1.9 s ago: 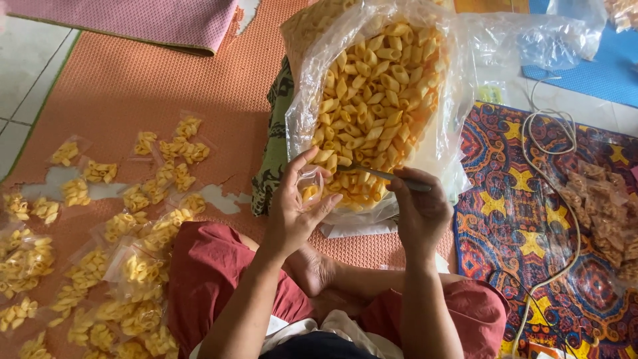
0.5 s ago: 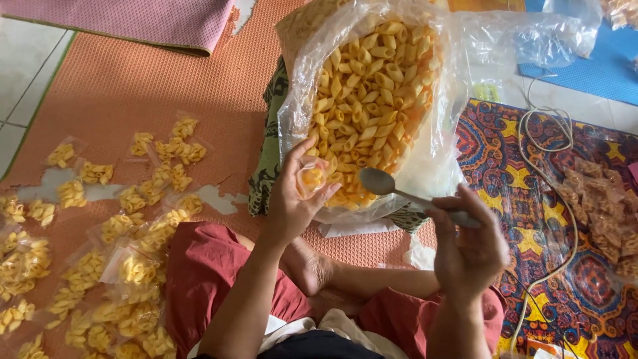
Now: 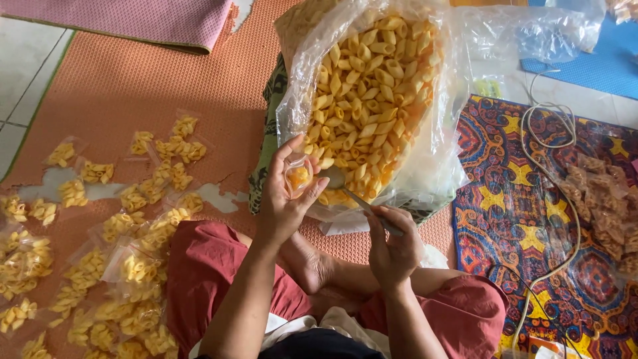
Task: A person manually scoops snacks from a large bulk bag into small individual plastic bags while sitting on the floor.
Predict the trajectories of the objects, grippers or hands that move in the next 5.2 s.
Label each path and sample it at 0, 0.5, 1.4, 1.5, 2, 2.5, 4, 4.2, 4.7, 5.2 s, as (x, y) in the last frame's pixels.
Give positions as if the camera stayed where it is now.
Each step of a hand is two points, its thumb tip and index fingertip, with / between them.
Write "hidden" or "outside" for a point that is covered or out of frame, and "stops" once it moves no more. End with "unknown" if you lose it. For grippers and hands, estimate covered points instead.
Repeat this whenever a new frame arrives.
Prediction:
metal spoon: (361, 202) (384, 190) (396, 204) (381, 207) (369, 192) (408, 188) (391, 185) (412, 195) (353, 199) (390, 176)
small clear plastic snack bag: (298, 176) (299, 179) (309, 165) (303, 165) (303, 169) (316, 177) (325, 164) (302, 160) (289, 164) (303, 167)
left hand: (326, 182)/(299, 137) (330, 186)/(301, 138) (336, 176)/(310, 126) (331, 174)/(304, 125) (331, 175)/(304, 126) (343, 183)/(318, 132) (351, 181)/(346, 129) (324, 173)/(308, 124) (314, 169)/(291, 125) (333, 179)/(310, 127)
right hand: (370, 217)/(381, 209) (412, 205)/(424, 195) (410, 220)/(430, 195) (396, 217)/(411, 193) (387, 199)/(394, 189) (439, 200)/(449, 186) (424, 218)/(434, 212) (438, 214)/(457, 203) (373, 206)/(377, 201) (426, 186)/(428, 181)

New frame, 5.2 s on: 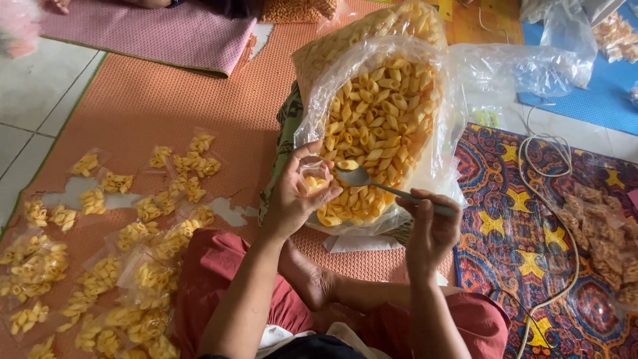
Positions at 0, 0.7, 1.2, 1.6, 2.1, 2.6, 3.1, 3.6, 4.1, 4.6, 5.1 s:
metal spoon: (394, 191) (442, 179) (426, 218) (394, 197) (413, 186) (426, 164) (424, 169) (394, 188) (388, 192) (397, 193) (376, 161)
small clear plastic snack bag: (313, 179) (347, 167) (340, 159) (327, 162) (332, 161) (355, 165) (353, 164) (345, 158) (347, 160) (343, 173) (349, 182)
left hand: (341, 192)/(321, 143) (368, 189)/(361, 135) (360, 172)/(350, 127) (349, 167)/(335, 130) (357, 173)/(341, 131) (373, 185)/(364, 135) (368, 181)/(364, 134) (361, 166)/(358, 131) (358, 166)/(353, 128) (354, 176)/(345, 129) (360, 185)/(355, 162)
right hand: (428, 202)/(430, 197) (483, 201)/(505, 194) (454, 227)/(472, 206) (419, 196)/(424, 189) (443, 189)/(446, 180) (461, 170)/(473, 149) (462, 190)/(480, 181) (422, 226)/(424, 231) (408, 235)/(412, 237) (400, 228)/(405, 228) (395, 172)/(405, 167)

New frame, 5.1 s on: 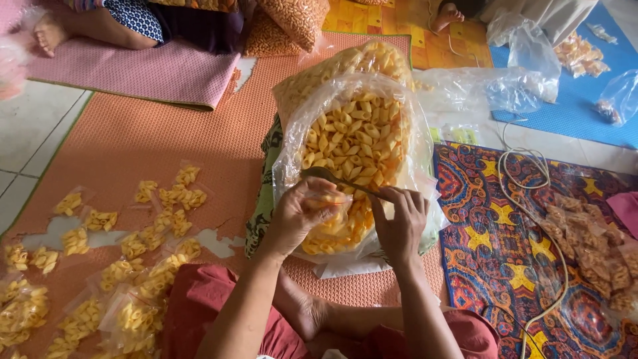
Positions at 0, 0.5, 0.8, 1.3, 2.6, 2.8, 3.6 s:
metal spoon: (354, 185) (344, 197) stops
small clear plastic snack bag: (328, 208) (350, 234) (358, 258) (357, 298) (349, 228) (352, 219) (350, 220)
left hand: (339, 210)/(333, 188) (360, 236)/(359, 206) (362, 284)/(361, 242) (356, 323)/(356, 279) (345, 226)/(348, 219) (345, 214)/(343, 211) (346, 215)/(351, 208)
right hand: (374, 195)/(382, 189) (367, 229)/(369, 222) (381, 252)/(390, 243) (369, 310)/(383, 295) (361, 232)/(361, 219) (366, 223)/(373, 210) (360, 215)/(363, 214)

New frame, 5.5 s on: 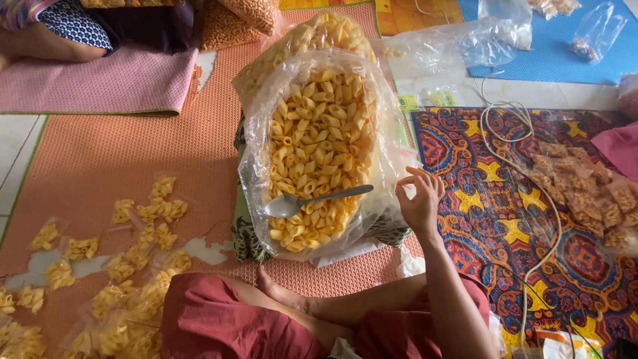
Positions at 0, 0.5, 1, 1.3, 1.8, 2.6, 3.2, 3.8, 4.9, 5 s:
metal spoon: (319, 198) (319, 198) (319, 198) (319, 198) (319, 198) (319, 198) (326, 192) (348, 234) (330, 234) (330, 234)
small clear plastic snack bag: hidden (431, 219) (385, 269) (337, 283) (339, 260) (324, 284) (286, 229) (257, 226) (262, 256) (261, 255)
right hand: (398, 185)/(401, 185) (446, 213)/(444, 221) (398, 268)/(398, 259) (354, 286)/(356, 283) (351, 279)/(353, 257) (337, 290)/(328, 287) (343, 193)/(343, 191) (390, 221)/(373, 221) (364, 232)/(347, 234) (360, 236)/(350, 240)

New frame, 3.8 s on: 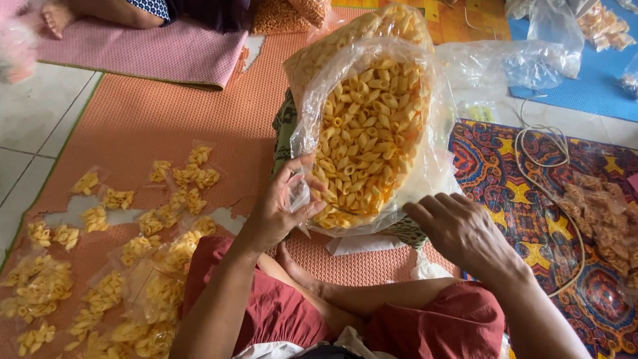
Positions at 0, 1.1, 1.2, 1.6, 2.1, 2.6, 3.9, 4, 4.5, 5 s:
metal spoon: (384, 216) (365, 214) (365, 214) (366, 211) (443, 167) (417, 145) (380, 201) (378, 199) (428, 184) (394, 164)
small clear plastic snack bag: (298, 194) (293, 226) (293, 224) (312, 216) (341, 170) (353, 160) (323, 166) (324, 168) (329, 171) (338, 170)
left hand: (321, 207)/(314, 157) (319, 239)/(312, 192) (320, 240)/(312, 192) (336, 222)/(330, 189) (355, 184)/(352, 145) (367, 170)/(363, 134) (347, 177)/(334, 137) (348, 178)/(337, 140) (344, 183)/(334, 149) (354, 183)/(344, 148)
right hand: (424, 212)/(408, 210) (395, 219)/(379, 219) (391, 223)/(381, 225) (388, 212)/(396, 208) (481, 177)/(510, 165) (430, 146)/(437, 128) (399, 210)/(413, 215) (392, 209)/(405, 214) (463, 188)/(477, 191) (408, 171)/(402, 169)

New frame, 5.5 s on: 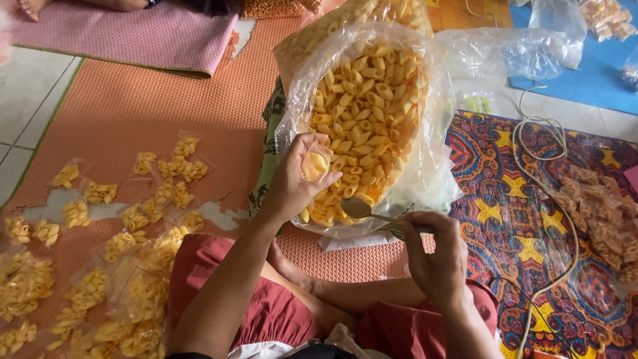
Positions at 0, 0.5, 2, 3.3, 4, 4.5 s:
metal spoon: (387, 218) (388, 204) (379, 209) (381, 185) (384, 185) (426, 175)
small clear plastic snack bag: (315, 165) (312, 183) (306, 175) (340, 174) (339, 158) (318, 147)
left hand: (337, 176)/(325, 139) (335, 190)/(322, 152) (329, 180)/(313, 141) (352, 187)/(350, 141) (364, 169)/(348, 130) (341, 154)/(328, 123)
right hand: (403, 227)/(421, 216) (411, 216)/(424, 223) (391, 228)/(405, 224) (394, 199)/(387, 187) (402, 205)/(390, 199) (444, 185)/(452, 178)

